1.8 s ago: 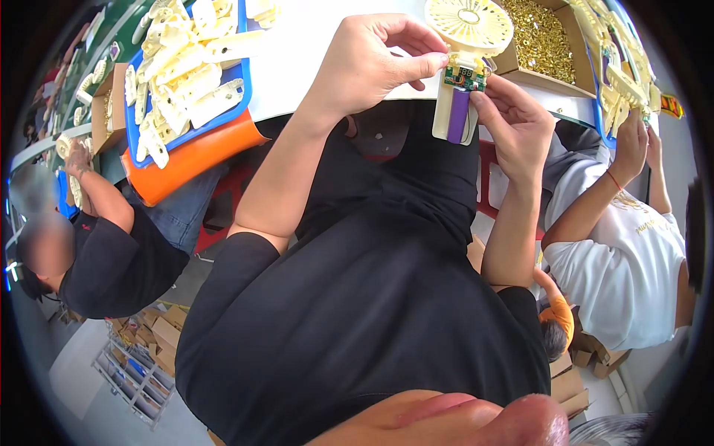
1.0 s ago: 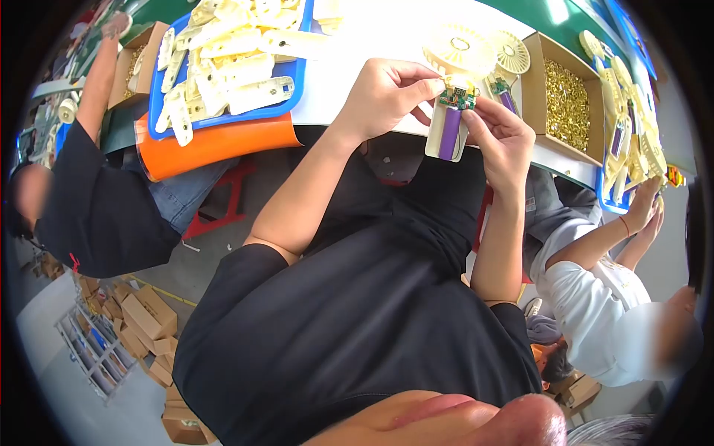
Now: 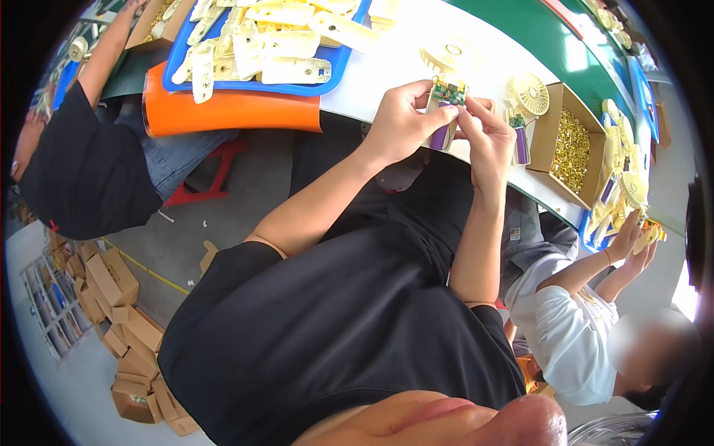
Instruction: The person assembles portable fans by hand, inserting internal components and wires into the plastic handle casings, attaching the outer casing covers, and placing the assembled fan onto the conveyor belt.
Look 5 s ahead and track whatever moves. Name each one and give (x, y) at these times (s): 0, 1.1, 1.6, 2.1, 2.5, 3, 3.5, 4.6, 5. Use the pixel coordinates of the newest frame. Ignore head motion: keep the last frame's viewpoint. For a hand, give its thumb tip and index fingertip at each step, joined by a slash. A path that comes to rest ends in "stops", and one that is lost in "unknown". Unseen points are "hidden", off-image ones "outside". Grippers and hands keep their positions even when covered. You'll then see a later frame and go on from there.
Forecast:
cream portable fan body with purple battery: (448, 85) (380, 96) (357, 79) (404, 75) (438, 92) (451, 101) (459, 96) (456, 89) (455, 90)
cream handle casing cover: (385, 11) (385, 11) outside (466, 92) (453, 122) (464, 130) (468, 130) (450, 123) (451, 125)
left hand: (451, 110)/(455, 96) (394, 124)/(394, 102) (371, 105)/(373, 83) (415, 99)/(415, 85) (449, 112)/(448, 96) (452, 120)/(460, 98) (459, 120)/(470, 101) (450, 101)/(468, 101) (448, 104)/(463, 100)
right hand: (458, 109)/(458, 92) outside/(426, 1) outside (484, 85)/(467, 68) (439, 127)/(463, 105) (453, 125)/(476, 109) (453, 128)/(481, 108) (449, 147)/(451, 126) (430, 156)/(468, 131)

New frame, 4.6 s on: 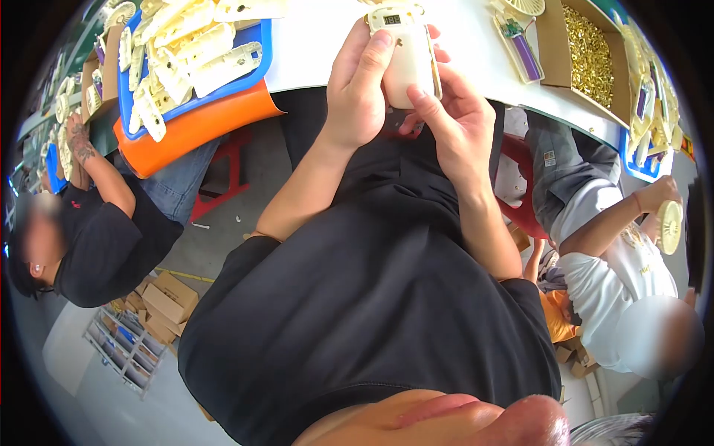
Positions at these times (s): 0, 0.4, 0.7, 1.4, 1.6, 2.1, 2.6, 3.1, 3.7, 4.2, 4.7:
cream portable fan body with purple battery: (393, 13) (391, 15) (397, 20) (396, 26) (394, 26) (380, 23) (382, 22) (391, 21) (393, 0) outside (432, 3)
cream handle casing cover: (406, 58) (408, 60) (421, 61) (422, 69) (421, 66) (409, 68) (407, 70) (415, 60) (413, 31) (436, 26) (452, 31)
left hand: (383, 32)/(417, 21) (384, 37)/(411, 22) (406, 49)/(413, 21) (405, 52)/(413, 25) (416, 57)/(412, 24) (390, 52)/(409, 23) (395, 56)/(415, 23) (419, 57)/(419, 26) (424, 29)/(415, 6) (377, 47)/(382, 38) (343, 42)/(344, 35)
right hand: (414, 89)/(413, 60) (393, 109)/(436, 59) (404, 96)/(447, 61) (413, 100)/(451, 64) (410, 98)/(452, 62) (415, 103)/(433, 68) (408, 112)/(436, 79) (423, 89)/(441, 61) (409, 69)/(442, 15) (423, 46)/(451, 3) (444, 54)/(469, 13)

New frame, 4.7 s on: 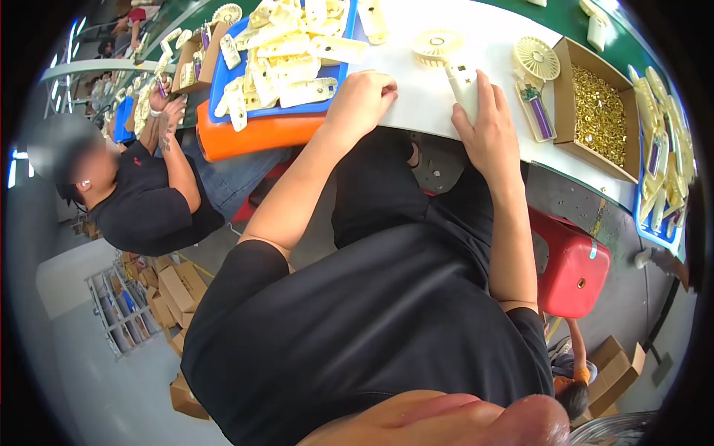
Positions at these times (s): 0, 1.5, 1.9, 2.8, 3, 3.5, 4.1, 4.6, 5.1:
small gold hinge cap: hidden (437, 67) (438, 68) (442, 65) (443, 65) (430, 96) (438, 78) (444, 61) (446, 63)
left hand: (392, 93)/(394, 88) (435, 70)/(435, 68) (439, 72)/(436, 71) (441, 70)/(447, 68) (438, 70)/(447, 68) (410, 62)/(427, 60) (437, 100)/(435, 94) (439, 64)/(442, 65) (445, 67)/(443, 70)

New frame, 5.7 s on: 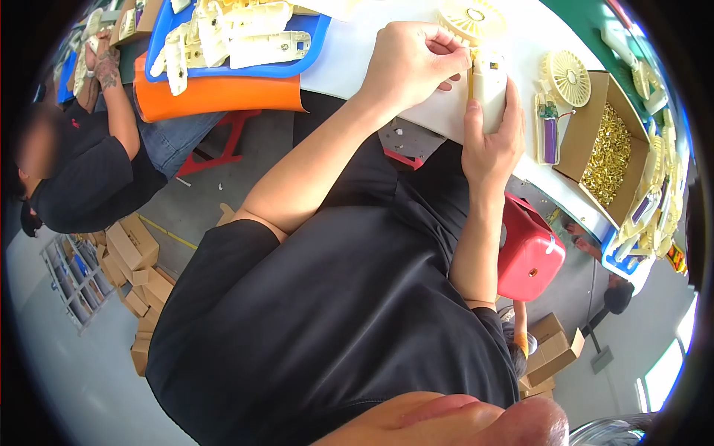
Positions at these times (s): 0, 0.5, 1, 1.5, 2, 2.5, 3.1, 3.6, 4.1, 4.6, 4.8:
cream handle casing cover: (490, 91) (488, 92) (488, 91) (492, 91) (489, 92) (490, 92) (488, 92) (487, 85) (476, 82) (473, 88) (468, 86)
left hand: (469, 56)/(463, 57) (471, 62)/(459, 61) (472, 58)/(470, 56) (471, 59)/(467, 57) (471, 57)/(468, 57) (468, 66)/(478, 63) (465, 66)/(479, 66) (469, 65)/(480, 64) (473, 61)/(481, 61) (472, 66)/(478, 65) (466, 71)/(474, 70)
right hand: (472, 103)/(508, 77) (472, 104)/(507, 77) (471, 102)/(507, 76) (471, 99)/(512, 79) (467, 100)/(511, 78) (467, 98)/(513, 79) (463, 96)/(511, 79) (463, 93)/(508, 76) (479, 114)/(473, 111) (473, 104)/(451, 124) (469, 104)/(450, 128)

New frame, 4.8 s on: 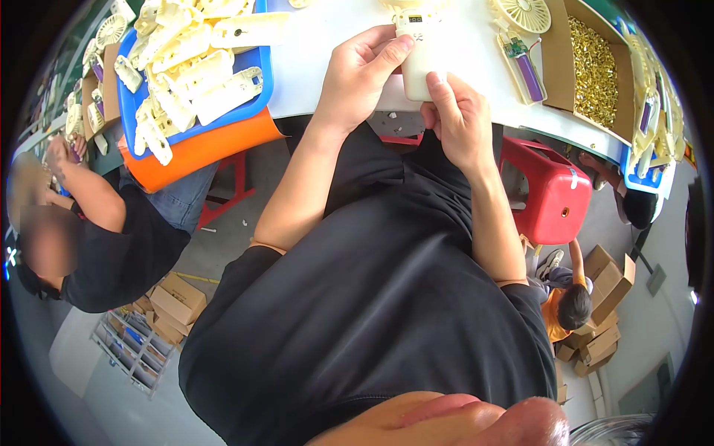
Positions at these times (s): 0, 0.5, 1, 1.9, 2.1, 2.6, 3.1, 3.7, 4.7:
cream portable fan body with purple battery: (416, 14) (423, 31) (414, 30) (444, 39) (475, 31) (502, 54) (497, 57) (514, 63) (500, 52)
cream handle casing cover: (421, 57) (423, 61) (423, 64) (447, 89) (471, 78) (471, 84) (475, 91) (487, 94) (476, 95)
left hand: (410, 43)/(420, 38) (412, 77)/(420, 63) (413, 86)/(423, 59) (438, 91)/(461, 74) (460, 96)/(464, 80) (464, 102)/(461, 75) (471, 118)/(463, 73) (467, 126)/(457, 84) (469, 117)/(476, 85)
right hand: (428, 74)/(421, 104) (429, 78)/(425, 104) (417, 84)/(440, 101) (452, 103)/(433, 90) (485, 95)/(440, 99) (508, 82)/(471, 45) (494, 92)/(460, 64) (502, 103)/(459, 71) (475, 93)/(458, 50)

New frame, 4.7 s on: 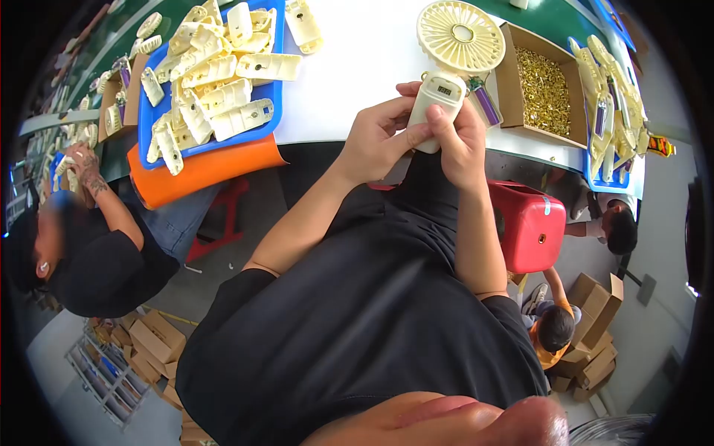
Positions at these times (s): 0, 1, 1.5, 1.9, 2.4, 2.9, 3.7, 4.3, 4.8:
cream portable fan body with purple battery: (448, 78) (456, 76) (451, 86) (456, 91) (462, 88) (446, 55) outside outside outside
cream handle casing cover: (434, 111) (439, 109) (435, 121) (437, 126) (442, 112) (430, 83) outside outside outside
left hand: (430, 128)/(435, 107) (445, 131)/(443, 109) (446, 141)/(444, 123) (446, 150)/(442, 126) (450, 136)/(445, 108) (435, 104)/(427, 78) (414, 103)/(418, 94) (407, 90)/(412, 82) (406, 87)/(413, 85)
right hand: (431, 107)/(420, 81) (462, 91)/(439, 78) (467, 105)/(439, 87) (474, 111)/(447, 96) (447, 110)/(464, 76) (421, 80)/(446, 55) outside outside unknown

